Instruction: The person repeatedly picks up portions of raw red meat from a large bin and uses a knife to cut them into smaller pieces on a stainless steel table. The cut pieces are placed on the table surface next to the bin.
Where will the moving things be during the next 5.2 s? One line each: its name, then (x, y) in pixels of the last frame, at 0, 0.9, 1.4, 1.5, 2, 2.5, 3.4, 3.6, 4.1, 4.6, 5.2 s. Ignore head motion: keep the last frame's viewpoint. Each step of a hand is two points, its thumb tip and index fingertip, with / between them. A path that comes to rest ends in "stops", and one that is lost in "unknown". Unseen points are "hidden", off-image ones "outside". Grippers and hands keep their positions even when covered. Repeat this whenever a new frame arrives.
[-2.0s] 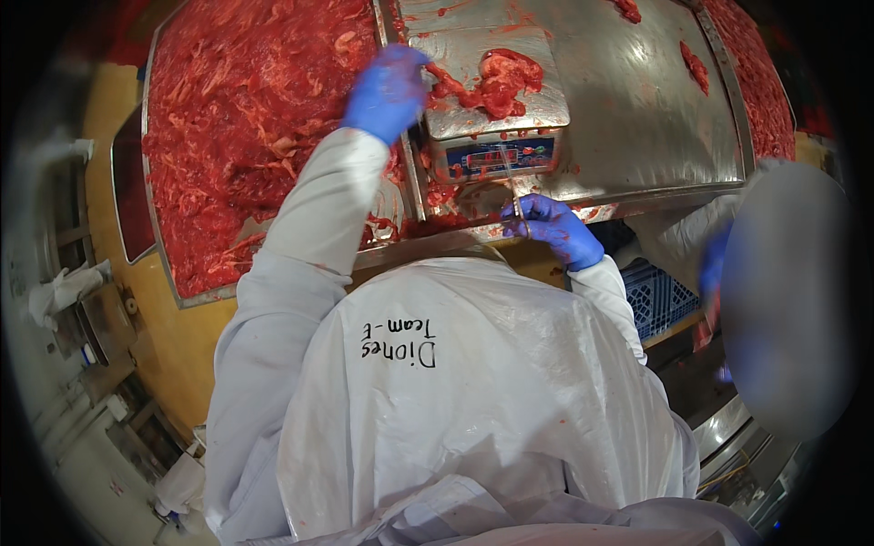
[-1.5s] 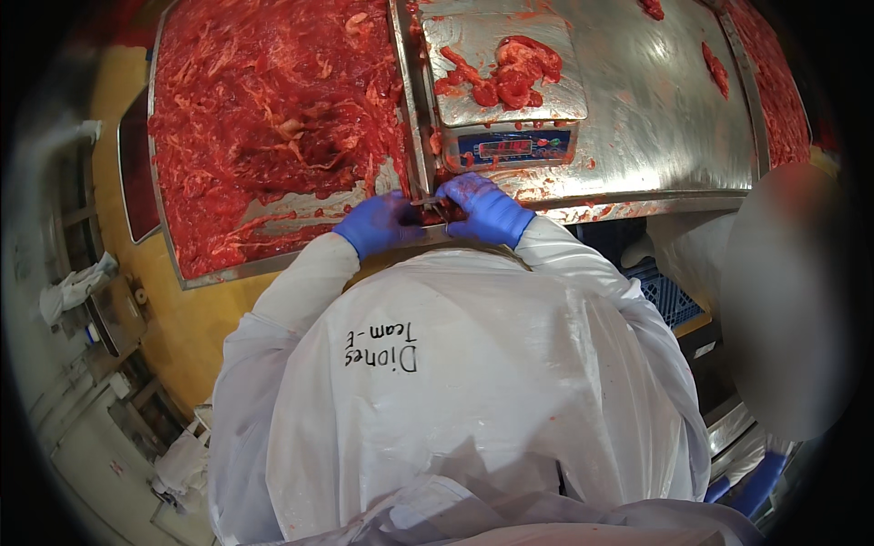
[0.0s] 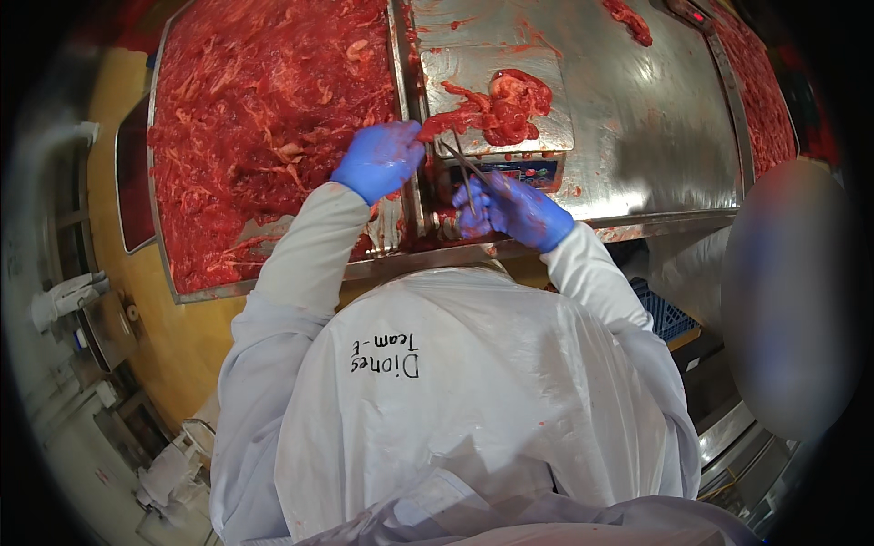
metal scissors: (464, 167) (535, 100) (550, 74) (552, 70) (543, 194) (590, 198) (510, 207) (517, 197) (520, 183) (492, 154) (438, 196)
raw red meat portion: (503, 108) (522, 88) (558, 81) (598, 90) (611, 104) (611, 104) (611, 104) (611, 104) hidden hidden hidden
raw red meat portion: hidden hidden hidden (321, 152) (404, 100) (509, 103) stops
left hand: (420, 144)/(411, 138) (484, 136)/(495, 87) (359, 155)/(355, 115) (335, 190)/(337, 159) (405, 117)/(415, 86) (344, 118)/(338, 105) (406, 184)/(403, 178) (455, 120)/(456, 104) (452, 122)/(453, 108) (459, 148)/(463, 138) (395, 199)/(393, 191)
right hand: (482, 178)/(459, 197) (513, 128)/(512, 118) (490, 89)/(510, 61) (542, 82)/(560, 64) (529, 222)/(544, 198) (573, 211)/(578, 196) (516, 246)/(508, 230) (516, 234)/(508, 217) (518, 213)/(515, 191) (495, 170)/(485, 172) (454, 227)/(442, 215)

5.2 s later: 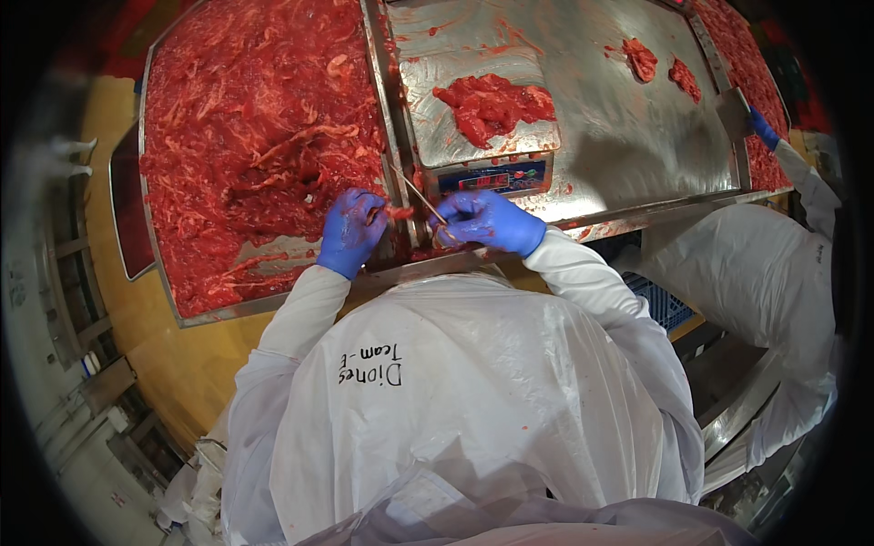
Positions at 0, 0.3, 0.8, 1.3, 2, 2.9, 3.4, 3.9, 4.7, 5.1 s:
metal scissors: (427, 206) (433, 100) (554, 194) (550, 191) (541, 210) (520, 205) (560, 191) (495, 160) (474, 151) (445, 228)
raw red meat portion: (492, 106) (512, 96) (611, 120) (611, 120) (611, 120) (611, 120) (611, 120) hidden hidden hidden
raw red meat portion: hidden hidden (257, 185) (411, 156) (474, 103) (474, 103) (474, 103) (476, 106) (469, 98) (471, 98)
left hand: (386, 211)/(384, 203) (372, 190)/(370, 177) (280, 190)/(265, 183) (410, 175)/(404, 173) (382, 135)/(382, 114) (374, 202)/(370, 191) (415, 120)/(415, 93) (436, 148)/(435, 141) (437, 165)/(439, 156) (330, 192)/(330, 181)
right hand: (446, 236)/(433, 224) (429, 115)/(442, 77) (537, 209)/(564, 182) (537, 207)/(561, 180) (528, 225)/(549, 192) (511, 226)/(529, 193) (544, 206)/(547, 191) (502, 198)/(492, 188) (485, 170)/(470, 171) (466, 248)/(454, 240)

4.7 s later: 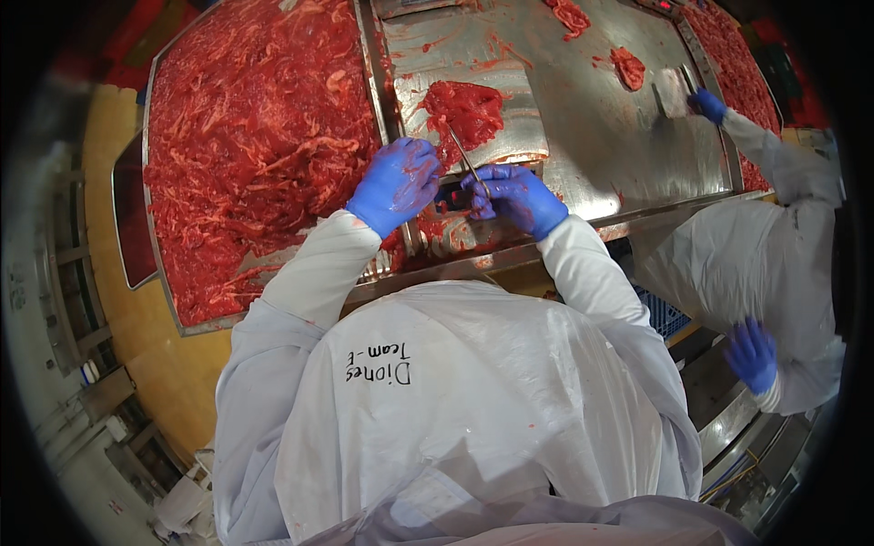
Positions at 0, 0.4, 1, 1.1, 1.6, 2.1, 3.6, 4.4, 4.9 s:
metal scissors: (467, 162) (441, 238) (506, 152) (496, 186) (485, 185) (464, 162) (481, 193) (425, 115) (513, 223)
raw red meat portion: (463, 112) (465, 112) (480, 119) (476, 122) (467, 122) (471, 119) (471, 119) (486, 106) (579, 110)
left hand: (432, 177)/(434, 168) (331, 204)/(330, 193) (456, 142)/(462, 120) (440, 155)/(439, 144) (422, 162)/(424, 151) (425, 164)/(425, 154) (398, 163)/(395, 144) (355, 212)/(352, 198) (365, 221)/(358, 207)
right hand: (478, 180)/(464, 182) (461, 256)/(450, 250) (499, 171)/(490, 157) (506, 210)/(489, 197) (507, 212)/(492, 213) (477, 179)/(464, 183) (495, 224)/(483, 214) (421, 139)/(422, 99) (505, 231)/(516, 196)

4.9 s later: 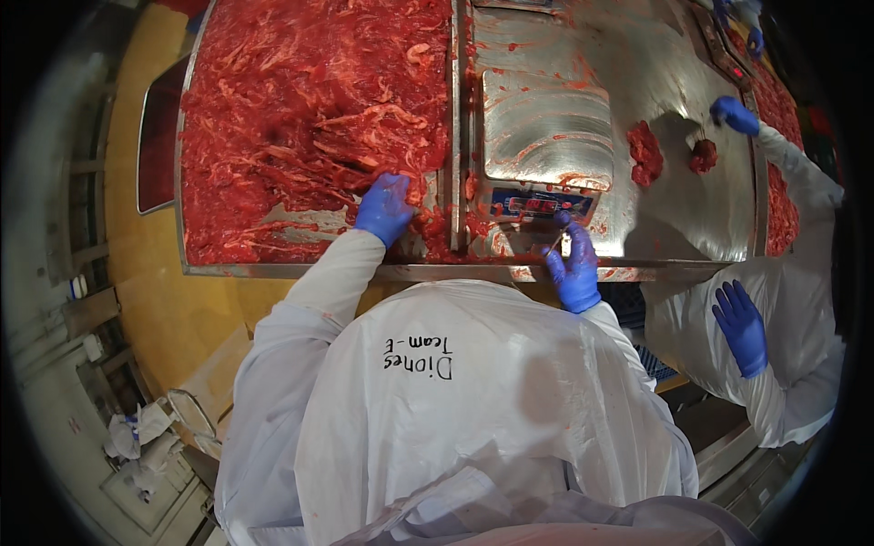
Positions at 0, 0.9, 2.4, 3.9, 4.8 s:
metal scissors: (557, 242) (521, 168) (618, 204) (589, 149) (576, 227)
raw red meat portion: (408, 188) (547, 124) (554, 133) (565, 135) (562, 136)
left hand: (407, 199)/(404, 184) (463, 116)/(464, 87) (437, 176)/(441, 161) (520, 129)/(526, 120) (461, 132)/(463, 115)
right hand: (547, 247)/(566, 217) (525, 205)/(521, 194) (606, 237)/(590, 217) (571, 192)/(568, 172) (567, 262)/(565, 247)

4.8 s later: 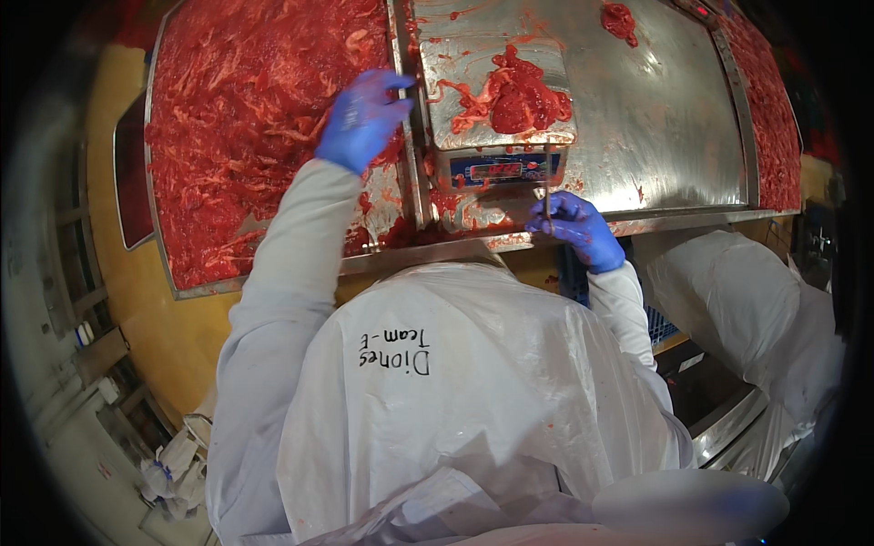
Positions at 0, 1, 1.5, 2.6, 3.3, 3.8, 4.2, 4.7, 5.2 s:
metal scissors: (548, 188) (537, 193) (533, 195) (533, 185) (492, 149) (481, 146) (581, 168) (534, 167) (485, 132)
raw red meat portion: (516, 96) (612, 96) (616, 106) (616, 106) (616, 106) hidden hidden hidden hidden
raw red meat portion: hidden hidden (389, 146) (517, 91) stops
left hand: (409, 111)/(409, 93) (294, 120)/(257, 102) (386, 157)/(389, 148) (488, 121)/(485, 89) (459, 146)/(461, 138) (418, 165)/(421, 154) (371, 130)/(368, 112) (445, 129)/(444, 117) (430, 140)/(428, 133)
right hand: (543, 226)/(540, 211) (555, 75)/(574, 59) (528, 215)/(538, 192) (527, 209)/(540, 188) (497, 181)/(487, 179) (480, 168)/(466, 166) (571, 201)/(557, 188) (545, 196)/(529, 191) (489, 167)/(476, 166)

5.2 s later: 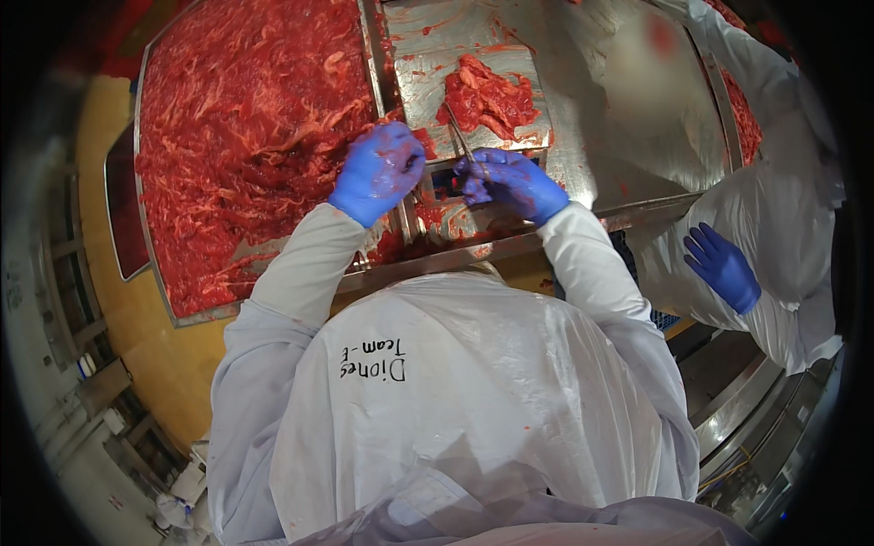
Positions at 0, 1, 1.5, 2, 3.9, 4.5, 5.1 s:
metal scissors: (463, 143) (487, 172) (444, 227) (509, 104) (473, 109) (549, 195) (534, 193)
raw red meat portion: (488, 98) (488, 101) (488, 101) (505, 93) (527, 83) (588, 90) (588, 90)
raw red meat portion: hidden hidden hidden hidden hidden (209, 238) (411, 137)
left hand: (411, 156)/(408, 149) (422, 146)/(418, 136) (330, 175)/(327, 162) (452, 119)/(466, 83) (380, 208)/(379, 194) (223, 239)/(213, 241) (396, 154)/(405, 134)
right hand: (470, 177)/(458, 177) (498, 198)/(482, 202) (467, 250)/(457, 241) (489, 146)/(483, 129) (460, 104)/(474, 71) (529, 215)/(546, 194) (522, 213)/(538, 195)

